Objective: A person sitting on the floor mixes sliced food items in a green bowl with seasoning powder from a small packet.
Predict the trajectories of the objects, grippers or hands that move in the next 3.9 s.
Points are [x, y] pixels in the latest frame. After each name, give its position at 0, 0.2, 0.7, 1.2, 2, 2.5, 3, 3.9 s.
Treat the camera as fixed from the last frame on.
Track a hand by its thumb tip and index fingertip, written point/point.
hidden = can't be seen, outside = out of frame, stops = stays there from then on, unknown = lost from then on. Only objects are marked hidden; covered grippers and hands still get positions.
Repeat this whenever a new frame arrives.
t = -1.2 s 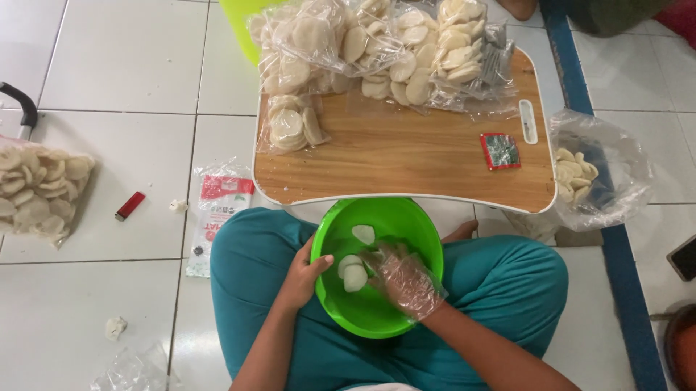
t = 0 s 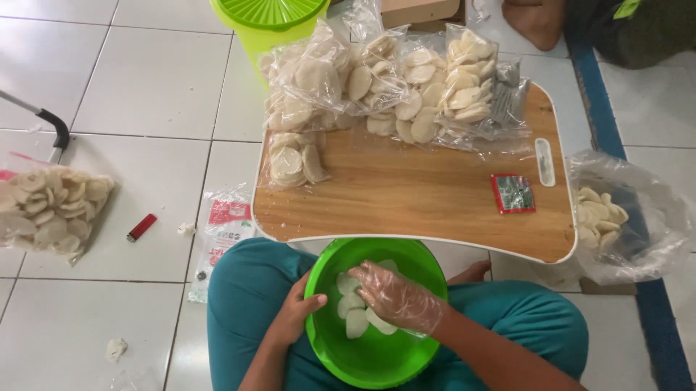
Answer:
loose white food slices: [361, 305] [364, 297] [363, 292] [364, 305] [381, 317] [386, 304] [390, 301] [363, 315]
right hand: [364, 293]/[357, 280] [368, 284]/[362, 280] [372, 283]/[368, 279] [361, 285]/[353, 284] [386, 289]/[380, 274] [518, 257]/[498, 222] [566, 241]/[519, 207] [360, 343]/[350, 283]

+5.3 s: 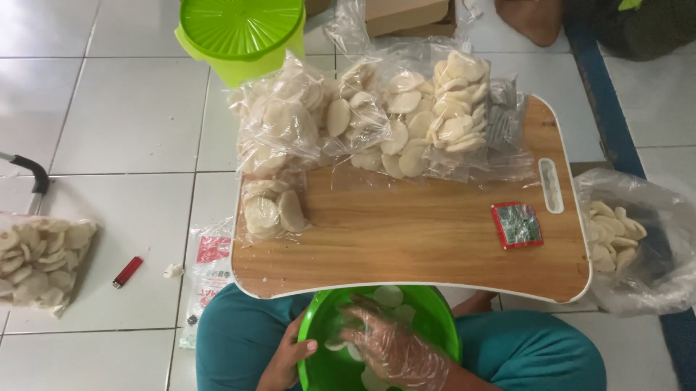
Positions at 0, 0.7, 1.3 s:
green plastic bowl: [378, 345] [377, 363] outside
loose white food slices: [375, 335] [381, 362] outside
left hand: [315, 335]/[323, 302] [314, 348]/[322, 310] outside/[316, 374]
right hand: [354, 344]/[341, 338] [367, 335]/[345, 320] outside

